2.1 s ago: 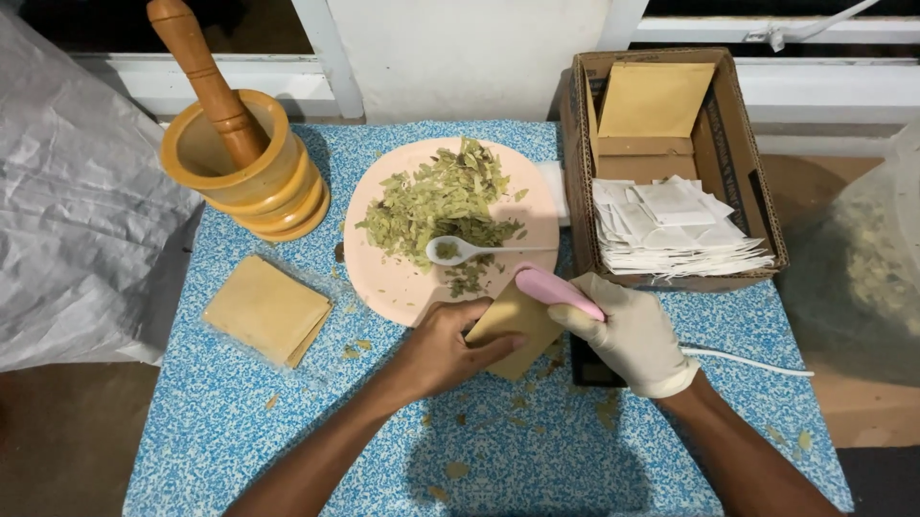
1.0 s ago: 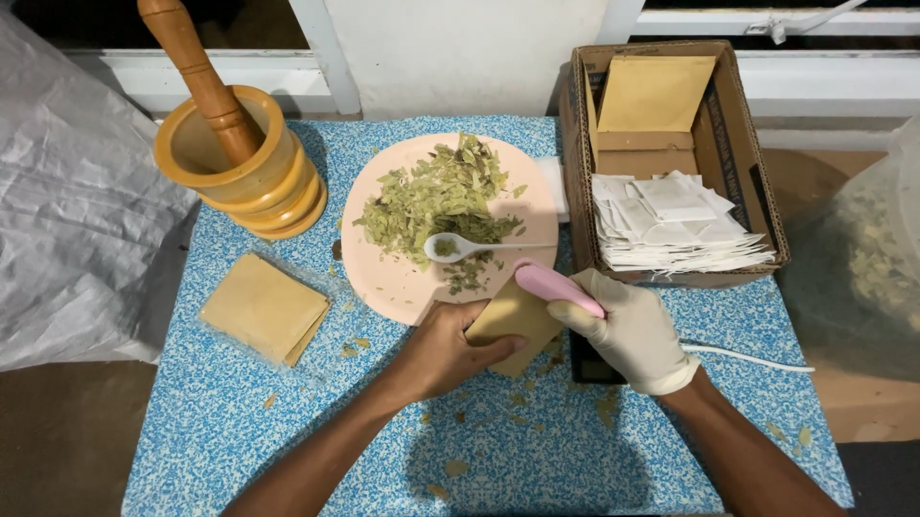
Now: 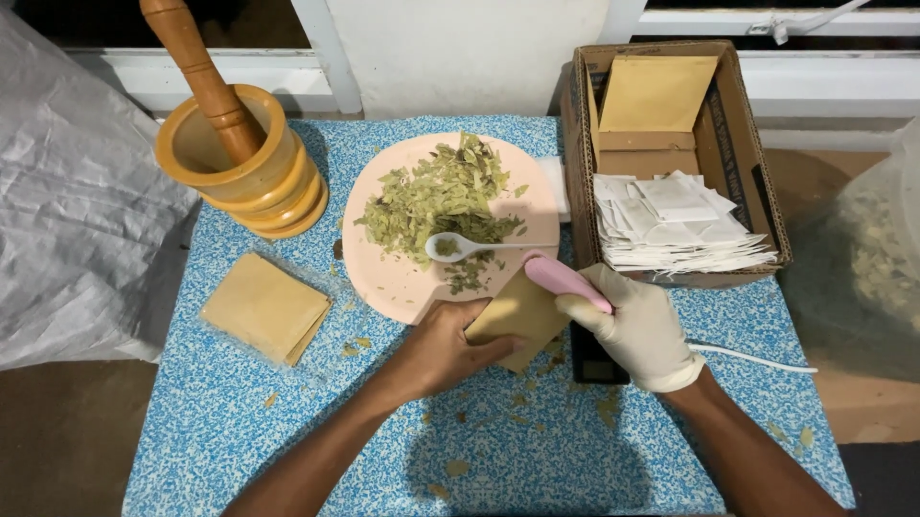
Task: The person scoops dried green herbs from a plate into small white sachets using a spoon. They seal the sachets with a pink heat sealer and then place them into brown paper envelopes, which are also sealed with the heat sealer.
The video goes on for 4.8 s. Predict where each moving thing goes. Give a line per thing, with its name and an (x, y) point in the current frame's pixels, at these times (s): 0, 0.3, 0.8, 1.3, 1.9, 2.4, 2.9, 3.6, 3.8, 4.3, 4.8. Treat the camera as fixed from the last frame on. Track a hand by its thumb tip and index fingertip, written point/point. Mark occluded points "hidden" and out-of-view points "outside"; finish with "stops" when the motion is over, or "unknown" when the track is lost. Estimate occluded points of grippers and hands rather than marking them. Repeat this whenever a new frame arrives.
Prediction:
left hand: (519, 340)/(519, 328) (521, 341)/(519, 331) (521, 335)/(517, 335) (522, 330)/(519, 330) (518, 325)/(518, 333) (516, 309)/(519, 326) (515, 313)/(509, 333) (510, 307)/(506, 336) (508, 300)/(503, 340) (500, 298)/(497, 309) (501, 295)/(497, 303)

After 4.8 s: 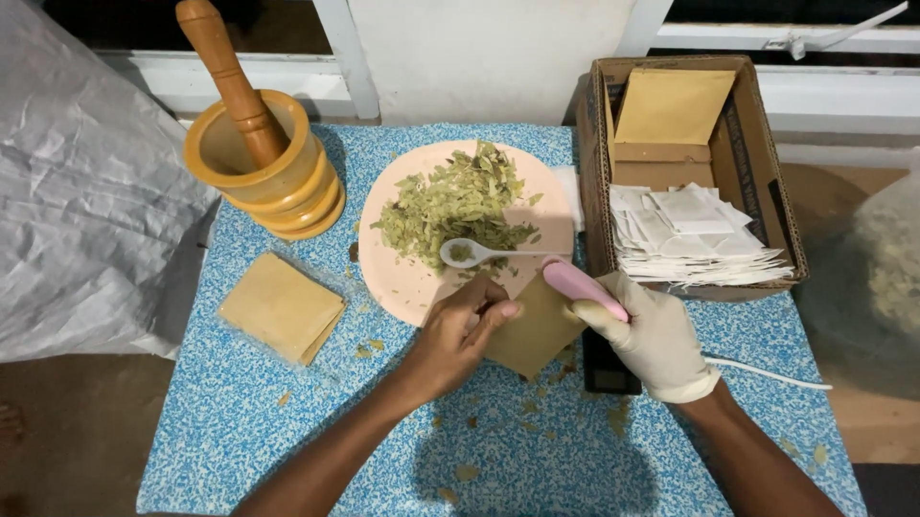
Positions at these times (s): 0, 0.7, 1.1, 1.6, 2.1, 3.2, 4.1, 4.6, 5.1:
pink heat sealer: (602, 297) (607, 294) (609, 294) (611, 291) (611, 293) (597, 304) (728, 388) (740, 397) (768, 405)
brown paper envelope: (535, 326) (538, 325) (541, 327) (541, 321) (541, 325) (537, 327) (538, 309) stops
left hand: (517, 303)/(512, 311) (513, 304)/(507, 320) (507, 311)/(502, 329) (513, 309)/(497, 332) (506, 311)/(501, 330) (525, 314)/(529, 312) (507, 306)/(516, 301) stops
right hand: (580, 307)/(594, 291) (583, 306)/(595, 289) (584, 303)/(597, 286) (587, 304)/(597, 292) (592, 303)/(601, 291) (580, 309)/(589, 301) (692, 388)/(685, 321) (699, 397)/(744, 345) (608, 355)/(633, 276)

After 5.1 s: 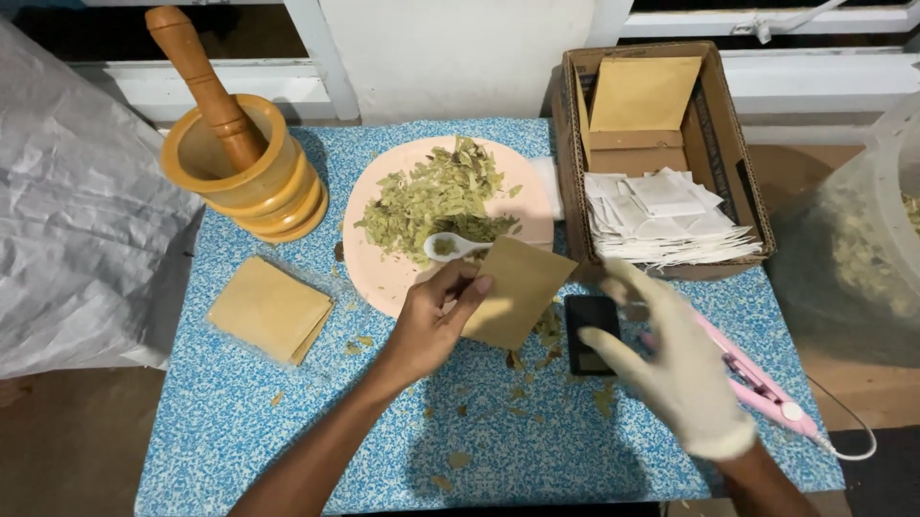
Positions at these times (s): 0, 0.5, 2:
brown paper envelope: (516, 292) (499, 277) (504, 290)
left hand: (485, 288)/(490, 284) (467, 268)/(477, 277) (483, 287)/(484, 285)
right hand: (585, 333)/(607, 257) (517, 287)/(518, 256) (536, 287)/(528, 267)

